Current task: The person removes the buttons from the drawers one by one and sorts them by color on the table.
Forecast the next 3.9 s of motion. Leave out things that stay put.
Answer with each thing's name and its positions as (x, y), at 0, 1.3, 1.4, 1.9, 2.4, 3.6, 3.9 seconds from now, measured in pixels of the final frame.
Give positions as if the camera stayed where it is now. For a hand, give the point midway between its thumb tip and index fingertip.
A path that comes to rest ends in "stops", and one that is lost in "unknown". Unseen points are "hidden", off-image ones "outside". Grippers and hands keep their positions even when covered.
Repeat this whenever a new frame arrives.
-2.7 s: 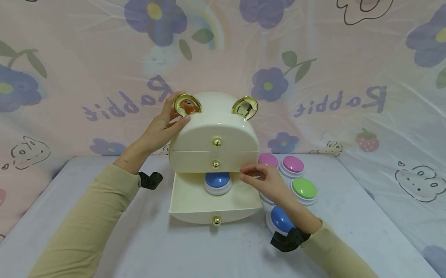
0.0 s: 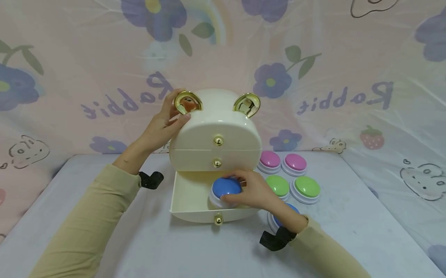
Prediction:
blue round button: (226, 191) (280, 184) (283, 184) (297, 191) (314, 200) (322, 216) (321, 216)
right hand: (224, 190) (282, 179) (285, 180) (299, 187) (317, 197) (323, 215) (317, 207)

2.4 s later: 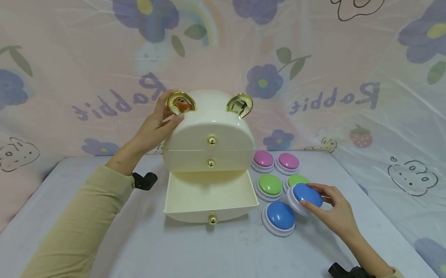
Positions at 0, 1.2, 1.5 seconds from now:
blue round button: (306, 198) (313, 213) (313, 213)
right hand: (308, 194) (314, 212) (309, 204)

